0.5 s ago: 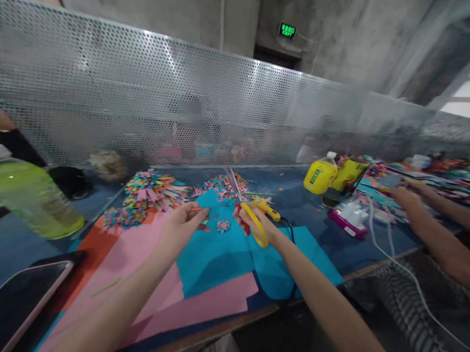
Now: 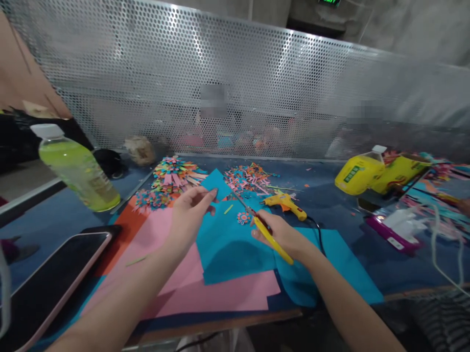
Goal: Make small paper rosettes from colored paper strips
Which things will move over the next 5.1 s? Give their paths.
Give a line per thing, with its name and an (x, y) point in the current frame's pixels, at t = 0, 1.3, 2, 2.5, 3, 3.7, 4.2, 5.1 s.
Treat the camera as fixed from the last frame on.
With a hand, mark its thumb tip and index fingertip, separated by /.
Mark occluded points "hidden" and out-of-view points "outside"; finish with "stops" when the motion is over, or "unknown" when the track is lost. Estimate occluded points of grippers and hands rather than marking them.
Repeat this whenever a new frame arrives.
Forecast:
yellow-handled scissors: (257, 221) (257, 222) (267, 209) (273, 206) (284, 201) (278, 203) (268, 209) (271, 214)
small blue paper piece: (216, 185) (223, 193) hidden hidden hidden hidden hidden (251, 209)
left hand: (218, 192)/(212, 198) (226, 199)/(222, 208) (217, 219)/(211, 220) (234, 230)/(236, 220) (235, 212)/(239, 212) (218, 188)/(220, 175) unknown
right hand: (250, 233)/(257, 230) (249, 234)/(263, 232) (259, 220)/(268, 222) (266, 213)/(272, 215) (275, 203)/(275, 208) (270, 205)/(274, 209) (263, 215)/(273, 218) (254, 224)/(265, 214)

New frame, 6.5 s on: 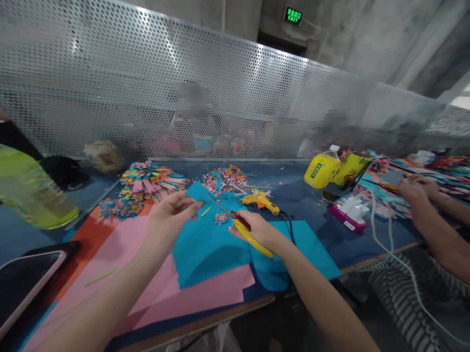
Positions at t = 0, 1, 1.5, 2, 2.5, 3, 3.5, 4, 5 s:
yellow-handled scissors: (238, 223) (236, 225) (237, 224) (236, 224) (235, 223) (235, 224) (241, 211) (244, 216) (234, 223)
small blue paper piece: (200, 195) (201, 197) (200, 196) (199, 196) (204, 198) (210, 206) (200, 204) (203, 221) (191, 201)
left hand: (202, 204)/(195, 206) (204, 206)/(195, 204) (204, 206)/(194, 204) (204, 204)/(192, 205) (208, 208)/(200, 202) (218, 215)/(208, 206) (207, 213)/(200, 212) (207, 222)/(208, 223) (195, 205)/(188, 204)
right hand: (229, 230)/(240, 228) (228, 233)/(240, 230) (227, 233)/(241, 231) (228, 232)/(245, 232) (228, 232)/(243, 233) (227, 232)/(239, 232) (232, 217)/(243, 221) (244, 218)/(254, 220) (226, 232)/(235, 231)

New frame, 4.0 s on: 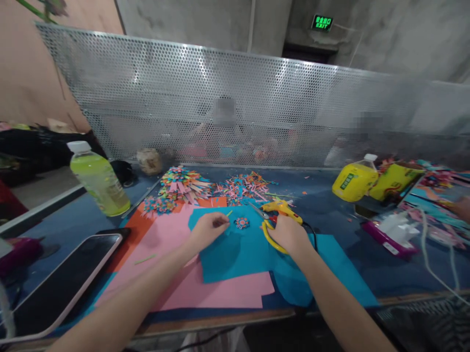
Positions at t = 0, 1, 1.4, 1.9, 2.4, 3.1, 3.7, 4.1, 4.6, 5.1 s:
yellow-handled scissors: (265, 223) (252, 227) (252, 228) (253, 229) (253, 229) (254, 229) (254, 231) (257, 224) (262, 227) (264, 227)
small blue paper piece: (226, 223) (218, 203) (219, 203) (219, 203) (218, 203) (221, 203) hidden hidden hidden hidden
left hand: (230, 224)/(230, 225) (221, 207)/(215, 206) (224, 209)/(217, 208) (224, 209)/(218, 208) (223, 208)/(214, 202) (227, 210)/(216, 202) (232, 215)/(221, 203) (233, 221)/(225, 210) (228, 219)/(225, 222) (233, 225)/(236, 222)
right hand: (264, 225)/(275, 227) (247, 235)/(256, 236) (247, 236)/(258, 239) (247, 237)/(258, 239) (247, 237)/(262, 241) (247, 239)/(261, 241) (246, 238)/(257, 240) (248, 231)/(260, 237) (257, 228)/(269, 230) (264, 232)/(273, 230)

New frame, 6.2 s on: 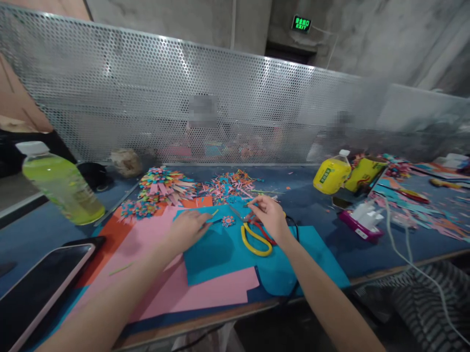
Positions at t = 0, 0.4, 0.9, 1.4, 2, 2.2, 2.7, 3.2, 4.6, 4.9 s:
small multicolored paper rosette: (228, 221) (228, 221) (225, 221) (221, 218) (228, 222) (227, 225) (227, 226) (226, 228) (225, 227) (225, 234)
left hand: (214, 226)/(215, 222) (220, 222)/(220, 213) (226, 220)/(225, 213) (222, 218)/(217, 213) (226, 223)/(222, 216) (227, 224)/(223, 220) (228, 226)/(223, 221) (226, 225)/(222, 222) (222, 222)/(225, 217) (225, 227)/(227, 215)
right hand: (249, 205)/(252, 206) (251, 208)/(245, 206) (246, 213)/(246, 204) (235, 226)/(237, 218) (233, 234)/(233, 219) (233, 235)/(231, 219) (232, 237)/(230, 218) (230, 241)/(228, 219) (235, 231)/(231, 222) (232, 241)/(231, 233)

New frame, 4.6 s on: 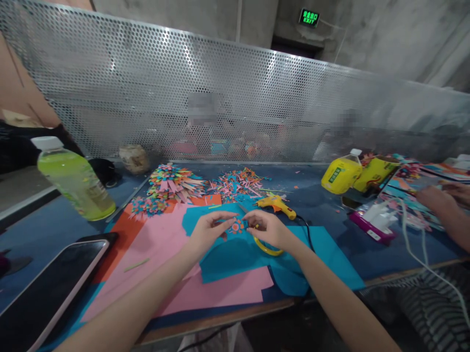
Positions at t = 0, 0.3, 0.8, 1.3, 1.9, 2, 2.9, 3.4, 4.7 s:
yellow-handled scissors: (262, 242) (262, 242) (262, 242) (262, 242) (262, 242) (262, 242) (262, 242) (260, 228) (271, 241)
small multicolored paper rosette: (238, 226) (238, 233) (239, 229) (241, 223) (238, 218) (237, 218) (217, 234) stops
narrow blue paper strip: hidden hidden hidden hidden hidden hidden (242, 224) (228, 213) (227, 202)
left hand: (237, 221)/(238, 215) (239, 226)/(240, 214) (239, 222)/(240, 213) (244, 227)/(241, 218) (240, 220)/(235, 214) (240, 220)/(235, 214) (238, 226)/(240, 226) (230, 216)/(229, 213) (233, 207)/(228, 200)
right hand: (248, 230)/(244, 221) (245, 240)/(243, 232) (243, 237)/(243, 234) (244, 233)/(246, 232) (244, 233)/(247, 232) (244, 233)/(247, 231) (251, 230)/(251, 231) (276, 232)/(269, 224) (258, 247)/(263, 245)

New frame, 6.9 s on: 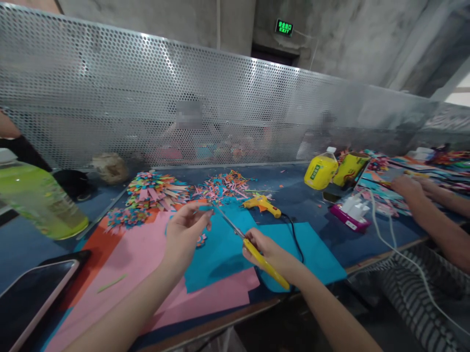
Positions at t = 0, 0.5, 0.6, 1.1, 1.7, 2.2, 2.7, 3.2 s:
yellow-handled scissors: (247, 242) (248, 242) (248, 242) (256, 242) (255, 246) (256, 247) (252, 248) (253, 250)
narrow blue paper strip: (206, 208) (207, 208) (207, 208) (201, 200) (204, 202) (210, 204) stops
left hand: (212, 213)/(207, 207) (212, 212)/(207, 208) (213, 212)/(206, 209) (203, 204)/(200, 202) (206, 206)/(201, 205) (208, 209)/(208, 205) (211, 210)/(211, 206) (212, 210)/(211, 207)
right hand: (240, 252)/(246, 249) (242, 249)/(250, 250) (242, 249)/(253, 250) (251, 253)/(258, 251) (251, 259)/(256, 253) (252, 260)/(258, 255) (249, 262)/(254, 257) (249, 261)/(256, 259)

